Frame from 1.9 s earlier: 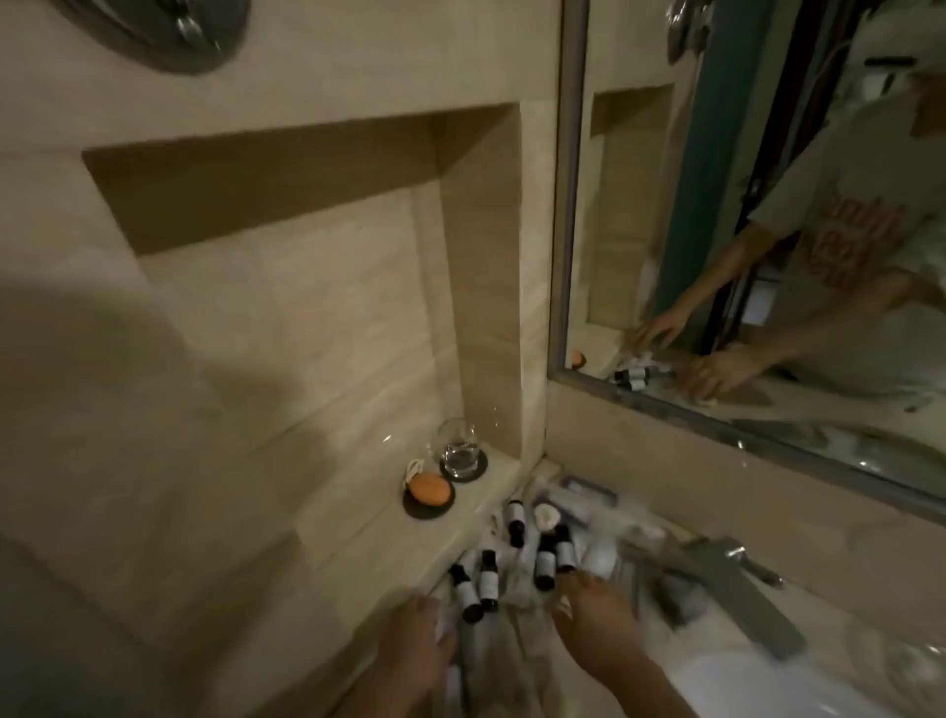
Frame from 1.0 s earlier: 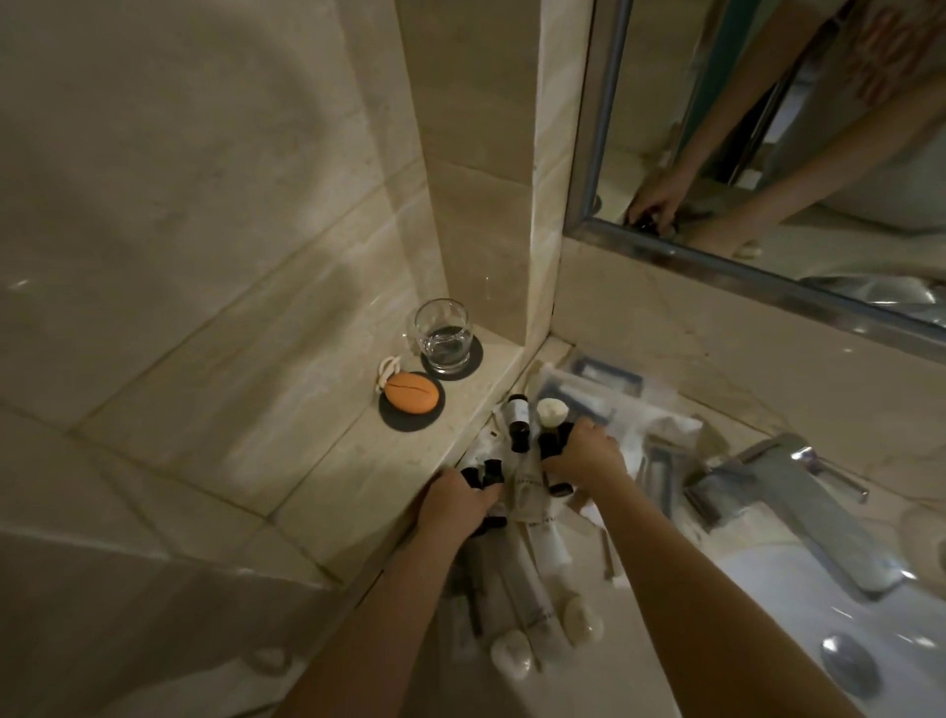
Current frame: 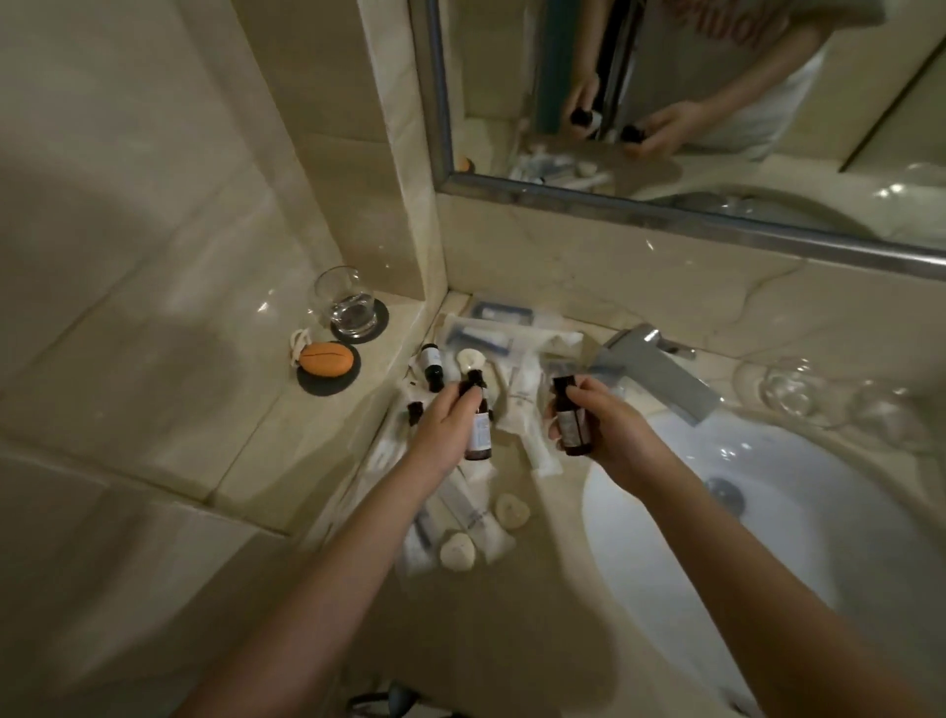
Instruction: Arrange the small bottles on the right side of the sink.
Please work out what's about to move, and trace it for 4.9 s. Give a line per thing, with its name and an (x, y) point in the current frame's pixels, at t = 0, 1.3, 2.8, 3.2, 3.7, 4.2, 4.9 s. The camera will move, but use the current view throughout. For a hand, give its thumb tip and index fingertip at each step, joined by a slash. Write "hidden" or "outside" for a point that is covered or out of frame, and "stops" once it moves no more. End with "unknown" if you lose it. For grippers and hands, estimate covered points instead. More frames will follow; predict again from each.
small dark bottle with white label: (476, 417) outside outside outside outside outside outside
small dark bottle with white label: (571, 415) outside outside outside stops
left hand: (476, 385)/(490, 395) outside outside outside outside outside (744, 467)/(723, 438)
right hand: (565, 391)/(553, 395) outside outside outside outside outside (821, 500)/(814, 468)

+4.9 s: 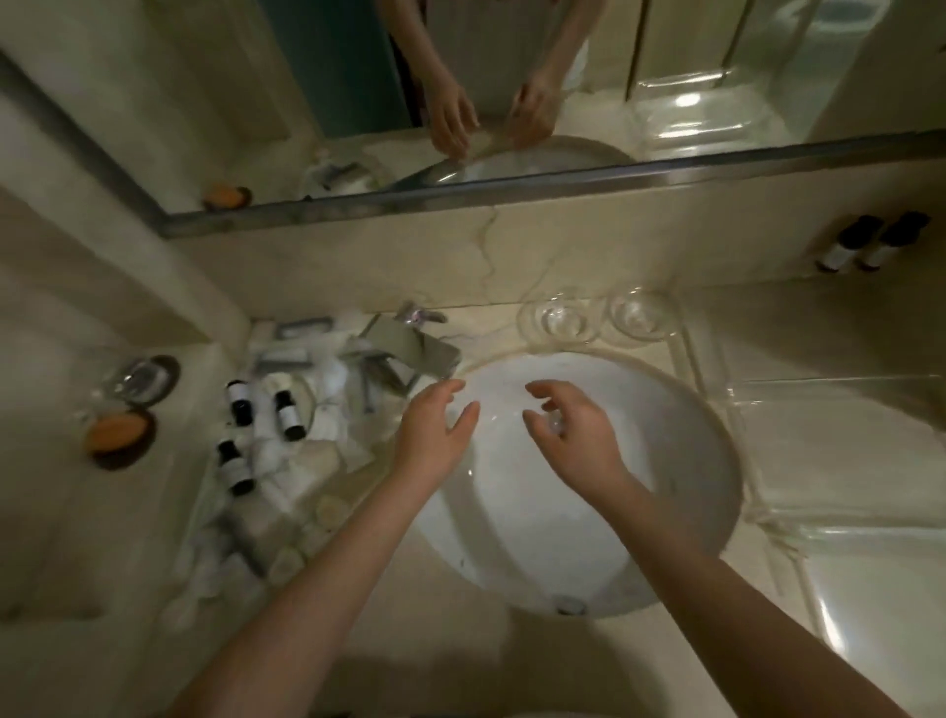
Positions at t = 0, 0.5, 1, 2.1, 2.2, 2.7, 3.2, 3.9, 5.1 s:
small dark bottle with white label: (235, 466) (235, 466) (239, 466) (353, 426) (411, 416) (682, 378) (756, 295) (768, 290) (759, 274)
small dark bottle with white label: (288, 415) (288, 415) (277, 409) (425, 416) (489, 414) (778, 393) (823, 306) (815, 282) (812, 247)
left hand: (472, 404)/(461, 384) (252, 463)/(239, 452) (234, 457)/(221, 465) (363, 413)/(346, 407) (422, 409)/(405, 396) (699, 374)/(676, 356) (766, 298)/(754, 281) (771, 300)/(756, 279) (755, 291)/(742, 273)
right hand: (526, 412)/(525, 386) (302, 456)/(312, 433) (278, 410)/(291, 401) (417, 416)/(402, 395) (481, 414)/(465, 393) (769, 390)/(777, 373) (825, 307)/(834, 286) (839, 266)/(844, 240) (837, 235)/(826, 215)

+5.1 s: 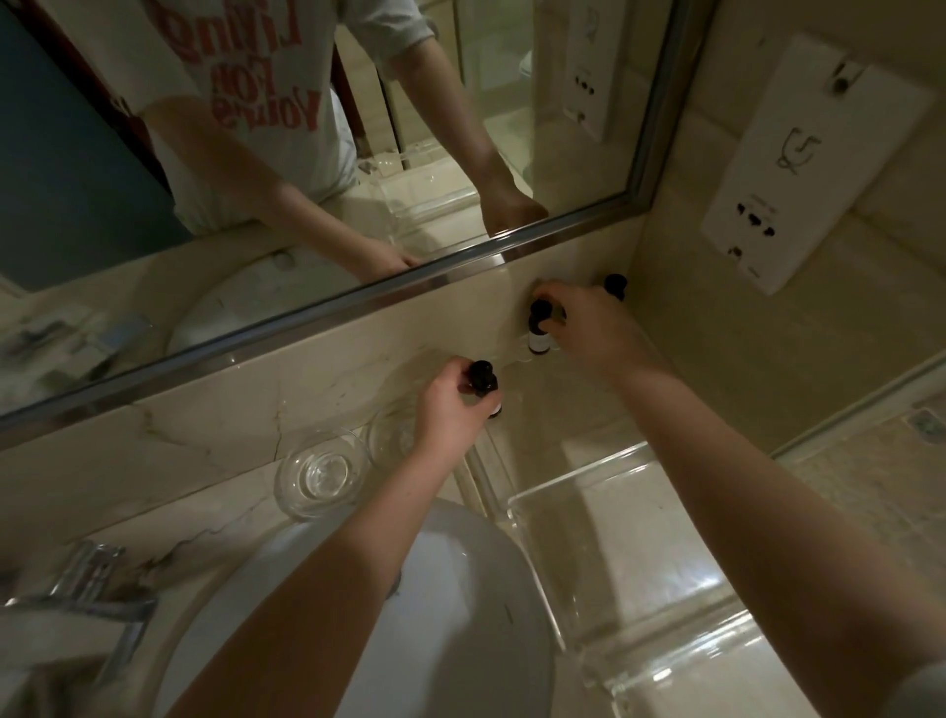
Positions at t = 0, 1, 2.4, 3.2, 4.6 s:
small dark bottle with white label: (483, 386) (485, 384) (510, 339) stops
left hand: (498, 394)/(481, 375) (493, 404)/(486, 387) (508, 366)/(493, 351) (150, 679)/(142, 635) outside
right hand: (548, 318)/(535, 297) (482, 380)/(479, 357) (583, 394)/(585, 392) (228, 658)/(234, 598) outside

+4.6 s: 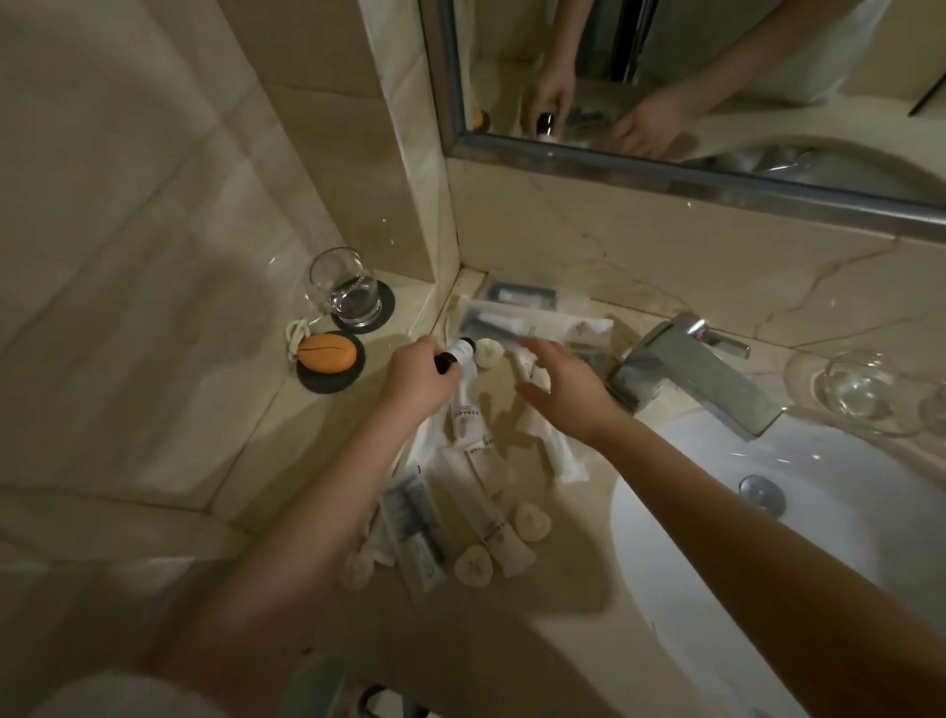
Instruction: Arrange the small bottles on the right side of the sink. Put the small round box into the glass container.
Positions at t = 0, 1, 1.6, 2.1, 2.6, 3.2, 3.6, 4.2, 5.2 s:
small dark bottle with white label: (454, 355) outside outside outside outside outside outside stops
left hand: (451, 361)/(441, 363) outside outside outside outside outside outside (768, 518)/(727, 479) (488, 577)/(478, 544)
right hand: (517, 383)/(517, 332) outside outside outside outside outside outside (869, 546)/(848, 503) (531, 530)/(525, 499)

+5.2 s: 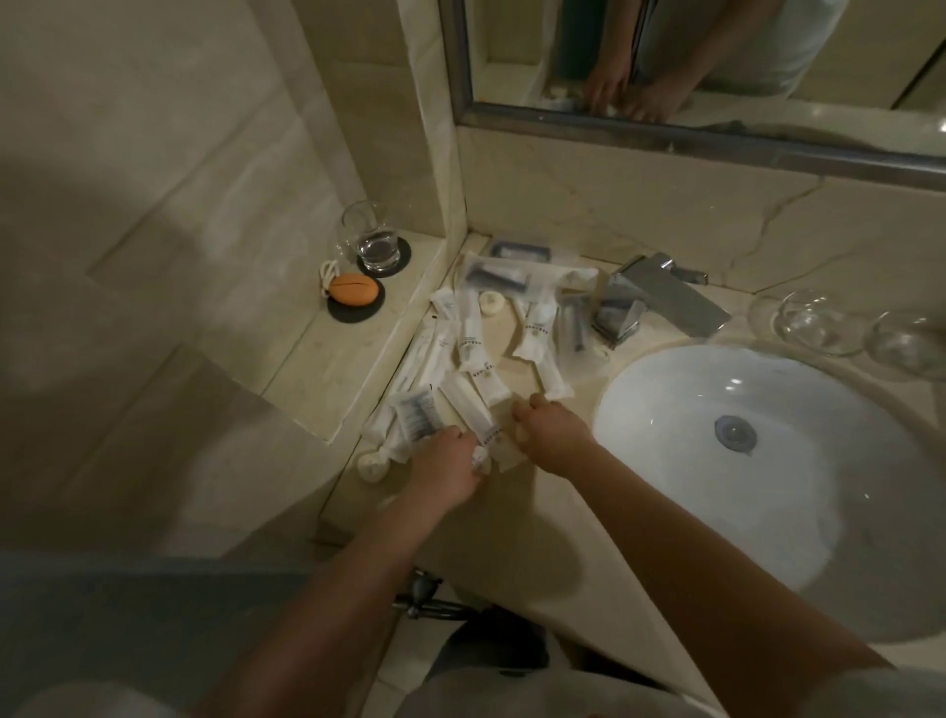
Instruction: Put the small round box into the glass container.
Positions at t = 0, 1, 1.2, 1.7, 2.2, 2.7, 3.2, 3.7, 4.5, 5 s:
small round white box: (479, 459) (736, 379) (807, 355) (817, 311) (808, 314) stops
small round white box: (522, 429) (824, 421) (904, 393) (896, 333) (853, 325) (837, 326) stops
left hand: (486, 465)/(478, 444) (746, 393)/(732, 375) (809, 366)/(804, 353) (823, 313)/(809, 307) (811, 320)/(805, 295) (805, 330)/(797, 305) (802, 331)/(801, 304) (814, 317)/(807, 287) (610, 387)/(602, 366) (425, 369)/(413, 347)
right hand: (522, 432)/(519, 410) (815, 417)/(839, 419) (900, 398)/(923, 390) (883, 341)/(888, 321) (858, 331)/(847, 311) (835, 332)/(848, 310) (835, 330)/(841, 306) (863, 337)/(879, 310) (668, 421)/(661, 402) (519, 340)/(513, 309)

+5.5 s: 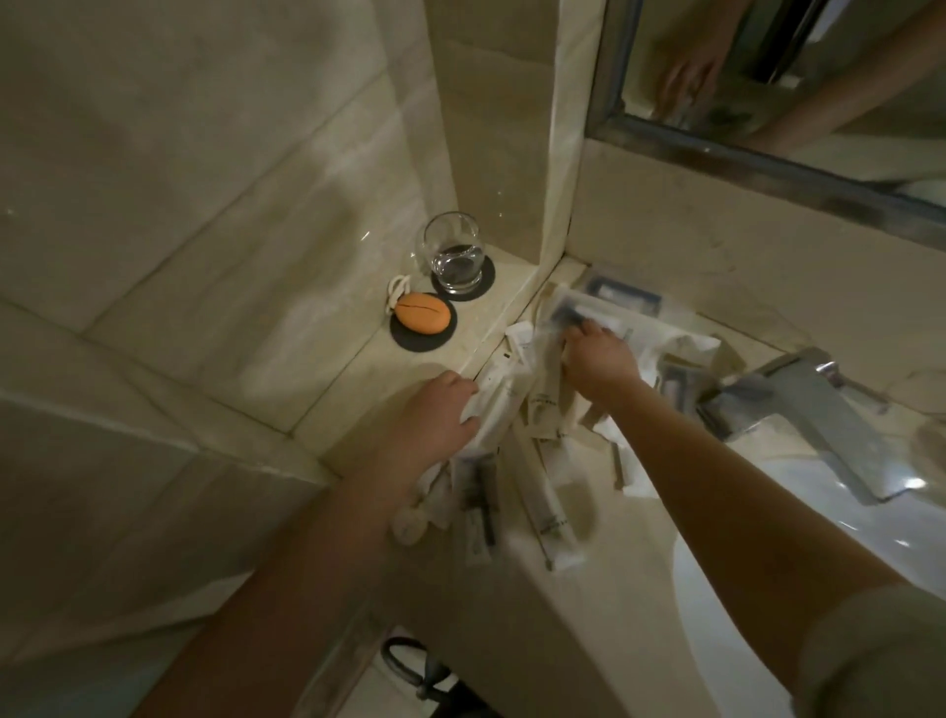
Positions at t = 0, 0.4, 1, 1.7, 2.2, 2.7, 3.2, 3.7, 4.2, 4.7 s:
small round white box: (571, 343) (545, 418) (543, 504) (908, 660) outside outside outside outside outside outside
small round white box: (409, 524) (413, 532) (419, 544) (770, 586) outside outside outside outside outside outside
left hand: (478, 415)/(476, 384) (450, 502)/(447, 482) (423, 551)/(416, 537) (808, 616)/(802, 558) outside outside outside outside outside outside
right hand: (564, 358)/(566, 338) (524, 426)/(534, 388) (530, 532)/(528, 494) (929, 692)/(905, 628) outside outside outside outside outside outside

